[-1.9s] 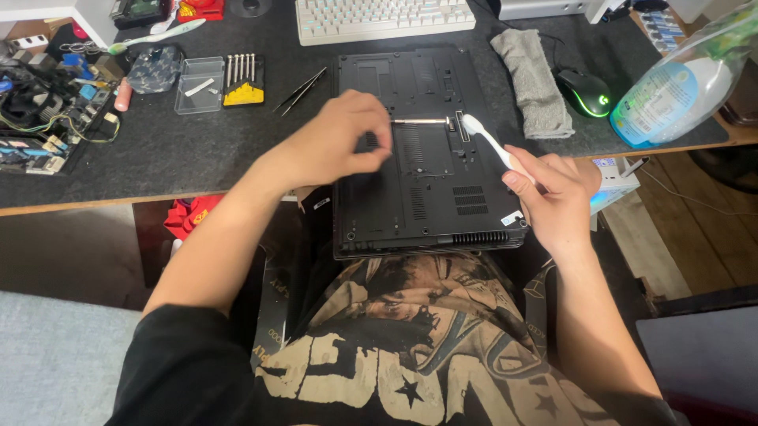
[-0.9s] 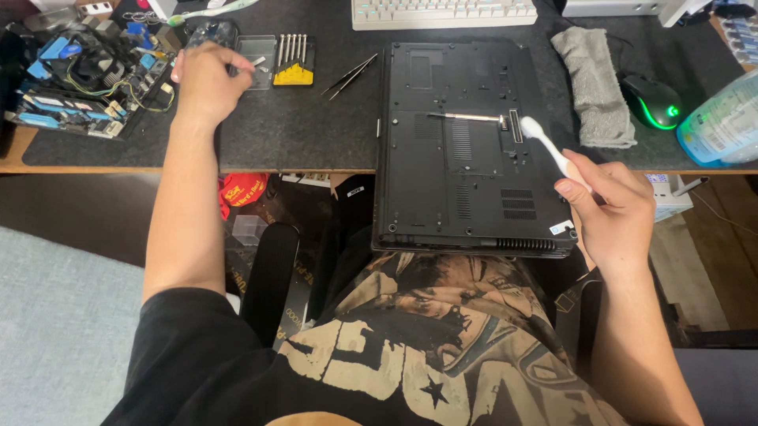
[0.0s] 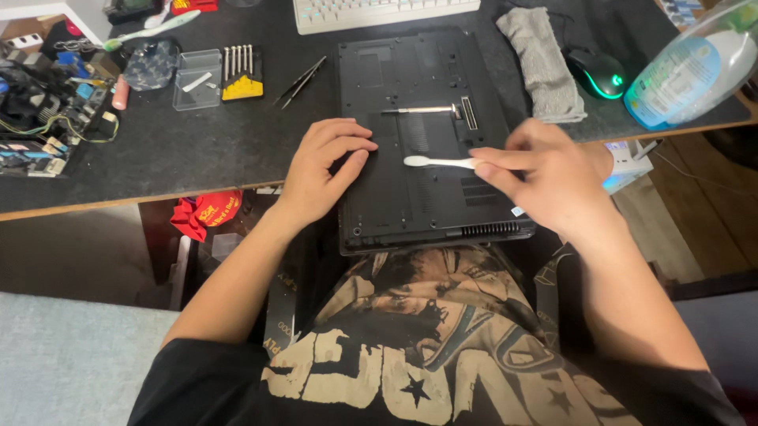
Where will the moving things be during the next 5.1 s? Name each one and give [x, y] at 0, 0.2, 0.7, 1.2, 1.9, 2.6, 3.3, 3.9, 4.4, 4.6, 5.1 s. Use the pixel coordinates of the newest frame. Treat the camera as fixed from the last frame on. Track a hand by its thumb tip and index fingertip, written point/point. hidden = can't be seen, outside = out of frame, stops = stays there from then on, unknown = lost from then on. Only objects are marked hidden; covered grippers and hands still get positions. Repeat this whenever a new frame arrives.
white toothbrush: [467, 163] [492, 163] [473, 173] [477, 171] [512, 163] [548, 189] [492, 207] [466, 200] [471, 198] [482, 192] [444, 183]
left hand: [364, 159]/[375, 154] [361, 157]/[376, 154] [358, 157]/[375, 156] [355, 157]/[373, 157] [353, 160]/[371, 158] [370, 231]/[399, 198] [415, 264]/[412, 227] stops
right hand: [490, 175]/[480, 160] [505, 175]/[499, 159] [495, 182]/[490, 169] [496, 178]/[489, 171] [557, 198]/[533, 170] [542, 291]/[537, 235] [483, 235]/[480, 227] [479, 226]/[468, 215] [479, 233]/[467, 224] [494, 222]/[480, 210] [456, 216]/[446, 204]

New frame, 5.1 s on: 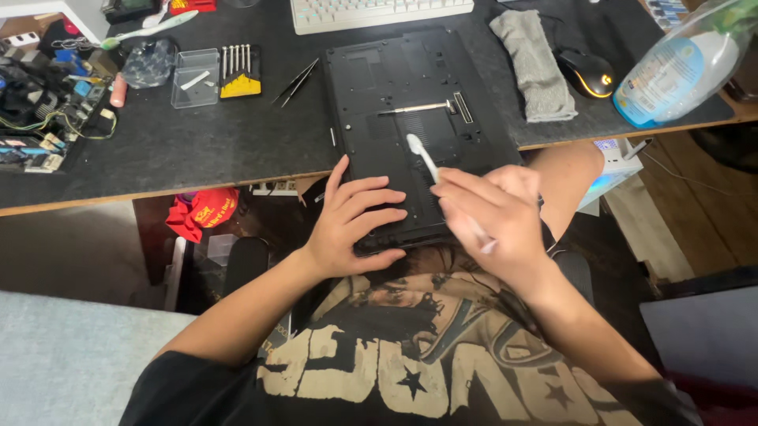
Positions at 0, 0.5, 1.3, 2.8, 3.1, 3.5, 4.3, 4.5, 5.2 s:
white toothbrush: [438, 181] [474, 200] [481, 208] [479, 183] [477, 182] [488, 181] [447, 190] [493, 184] [512, 183]
right hand: [450, 213]/[440, 202] [485, 225]/[470, 217] [484, 227]/[471, 221] [476, 212]/[467, 208] [474, 214]/[464, 213] [486, 208]/[476, 202] [457, 218]/[446, 213] [492, 209]/[480, 205] [524, 200]/[527, 181]

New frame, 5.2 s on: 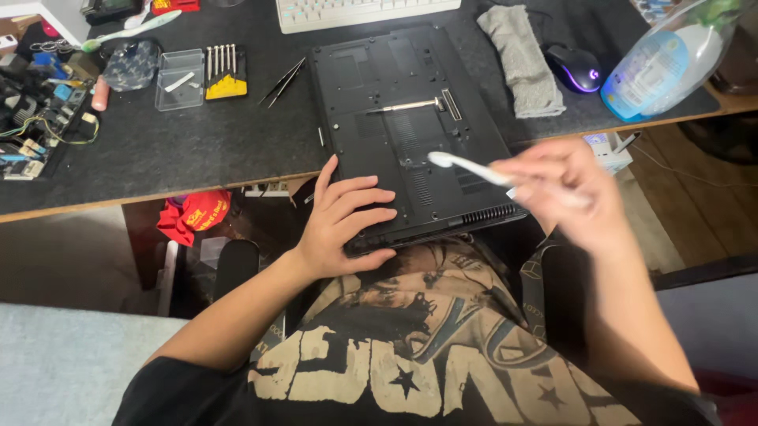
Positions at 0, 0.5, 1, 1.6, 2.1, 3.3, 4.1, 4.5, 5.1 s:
white toothbrush: [502, 179] [488, 154] [493, 151] [473, 155] [508, 150] [469, 167] [477, 161] [512, 148] [480, 86]
left hand: [400, 256]/[398, 223] [399, 257]/[396, 227] [397, 259]/[396, 226] [400, 260]/[398, 226] [399, 260]/[398, 225] [397, 257]/[395, 226] [318, 168]/[322, 155] [159, 72]/[170, 72] [188, 96]/[181, 105]
right hand: [515, 195]/[517, 176] [517, 168]/[518, 160] [519, 165]/[520, 151] [492, 172]/[495, 153] [517, 173]/[520, 151] [504, 192]/[508, 170] [495, 182]/[500, 159] [573, 148]/[564, 143] [498, 112]/[497, 88]

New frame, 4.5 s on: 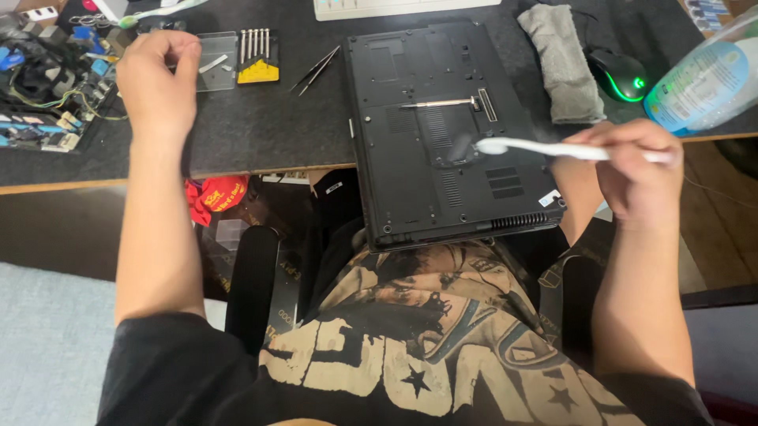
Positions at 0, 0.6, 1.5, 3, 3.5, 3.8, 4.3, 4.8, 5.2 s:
white toothbrush: [566, 149] [532, 83] [536, 87] [544, 80] [530, 85] stops
grey cloth: [564, 64] [564, 64] [564, 64] [564, 64] [564, 54] [590, 55] [514, 156] stops
left hand: [193, 48]/[204, 50] [217, 76]/[209, 84] [260, 72]/[261, 71] [435, 168]/[438, 164] [438, 166]/[434, 170] [439, 161]/[442, 159] [445, 168]/[447, 171] [427, 161]/[427, 159] [422, 155]/[420, 153]
right hand: [614, 154]/[604, 147] [534, 111]/[535, 85] [537, 109]/[548, 113] [540, 95]/[551, 100] [551, 92]/[570, 91] [623, 42]/[618, 53] [503, 172]/[510, 144] [465, 182]/[450, 165] [495, 179]/[456, 175]

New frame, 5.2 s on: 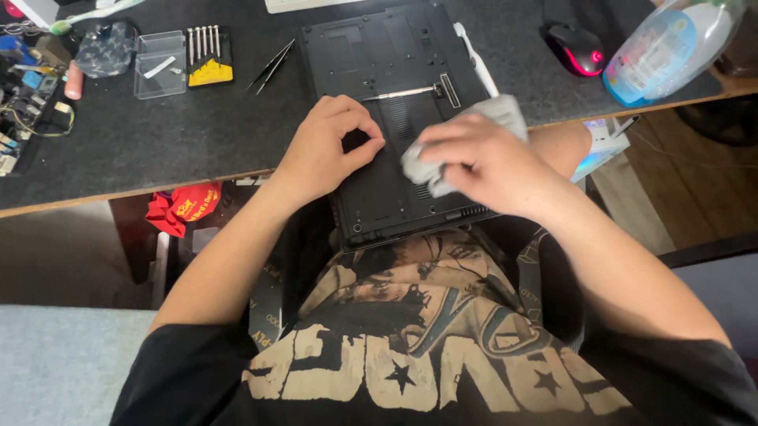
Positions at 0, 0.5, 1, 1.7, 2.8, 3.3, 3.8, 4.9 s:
grey cloth: [462, 142] [455, 134] [482, 143] [531, 86] stops
left hand: [380, 149]/[378, 147] [377, 145]/[375, 142] [377, 146]/[374, 143] [392, 150]/[392, 153] [388, 161]/[392, 156] stops
right hand: [455, 167]/[416, 166] [414, 158]/[398, 143] [447, 153]/[427, 144] [530, 88]/[537, 86] [412, 159]/[406, 151] [412, 145]/[411, 140] [414, 154]/[407, 153] [409, 152]/[398, 145]

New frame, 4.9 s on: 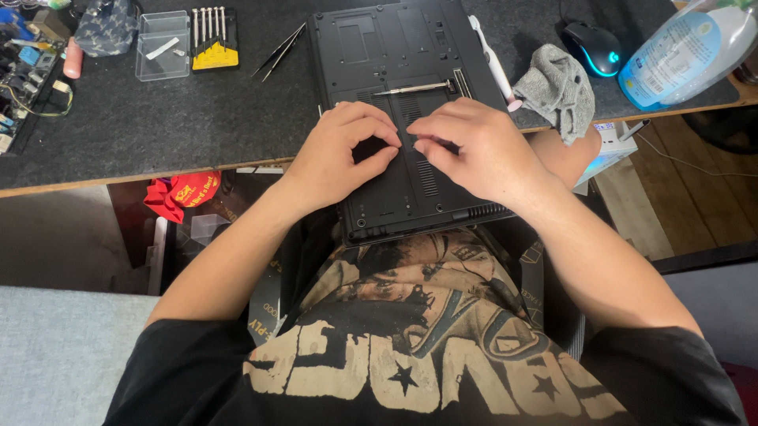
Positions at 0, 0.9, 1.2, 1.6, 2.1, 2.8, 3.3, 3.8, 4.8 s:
small silver screwdriver: [412, 89] [412, 89] [412, 89] [412, 89] [412, 89] [412, 89] [412, 89] [417, 87] [445, 114]
left hand: [397, 156]/[401, 152] [396, 155]/[399, 150] [396, 154]/[400, 151] [396, 156]/[399, 151] [397, 155]/[402, 153] [397, 154]/[402, 153] [402, 166]/[417, 156] [400, 163]/[414, 157] [393, 162]/[398, 156]
right hand: [422, 146]/[411, 138] [416, 146]/[408, 140] [414, 144]/[407, 137] [417, 148]/[415, 143] [423, 139]/[415, 129] [418, 143]/[415, 123] [524, 69]/[525, 63] [437, 93]/[442, 95] [454, 80]/[460, 95]

